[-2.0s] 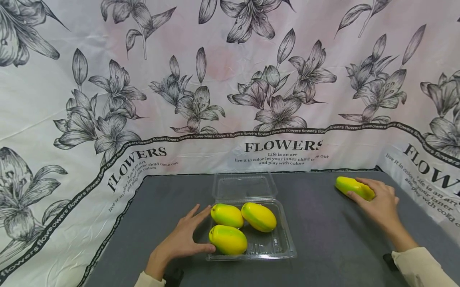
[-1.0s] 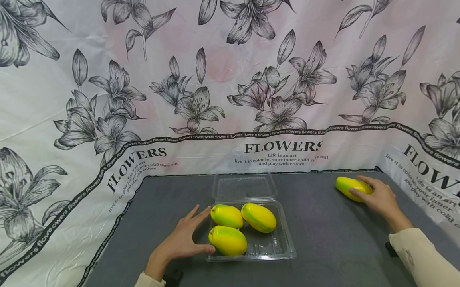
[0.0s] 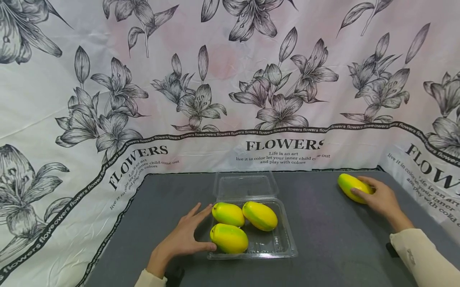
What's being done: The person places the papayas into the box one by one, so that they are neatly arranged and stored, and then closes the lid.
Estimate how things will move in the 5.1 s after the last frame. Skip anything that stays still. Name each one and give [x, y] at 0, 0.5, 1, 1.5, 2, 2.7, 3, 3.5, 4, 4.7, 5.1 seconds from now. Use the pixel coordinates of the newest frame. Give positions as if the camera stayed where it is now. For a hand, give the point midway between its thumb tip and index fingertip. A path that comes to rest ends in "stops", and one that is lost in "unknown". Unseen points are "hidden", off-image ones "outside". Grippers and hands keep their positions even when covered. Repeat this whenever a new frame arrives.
yellow-green papaya: [355, 188] [337, 183] [317, 181] [298, 187] [285, 197] [273, 215] [268, 225] [265, 236] stops
right hand: [356, 182] [340, 178] [321, 177] [304, 183] [291, 194] [277, 212] [272, 223] [269, 234] [270, 233] [283, 196] [284, 190]

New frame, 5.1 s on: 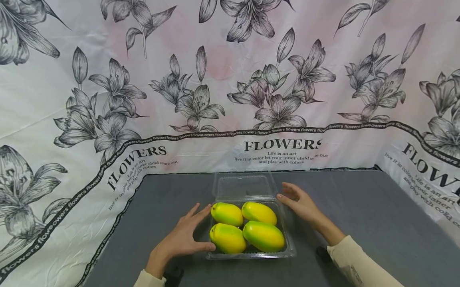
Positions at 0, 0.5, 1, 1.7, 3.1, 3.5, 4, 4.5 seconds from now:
right hand: [282, 189] [275, 180] [276, 175] [280, 168] [291, 206] [291, 217] stops

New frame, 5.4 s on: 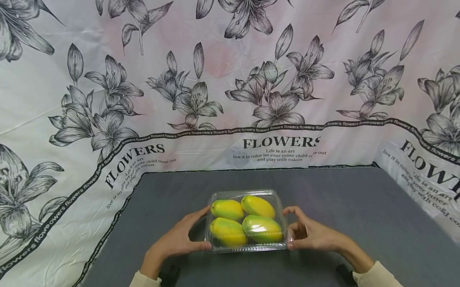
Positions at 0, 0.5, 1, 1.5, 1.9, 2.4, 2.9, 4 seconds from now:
clear plastic clamshell box: [247, 222] [248, 221] [248, 221] [247, 217] [246, 214] [247, 212] stops
left hand: [214, 222] [214, 222] [213, 220] [216, 224] [216, 231] stops

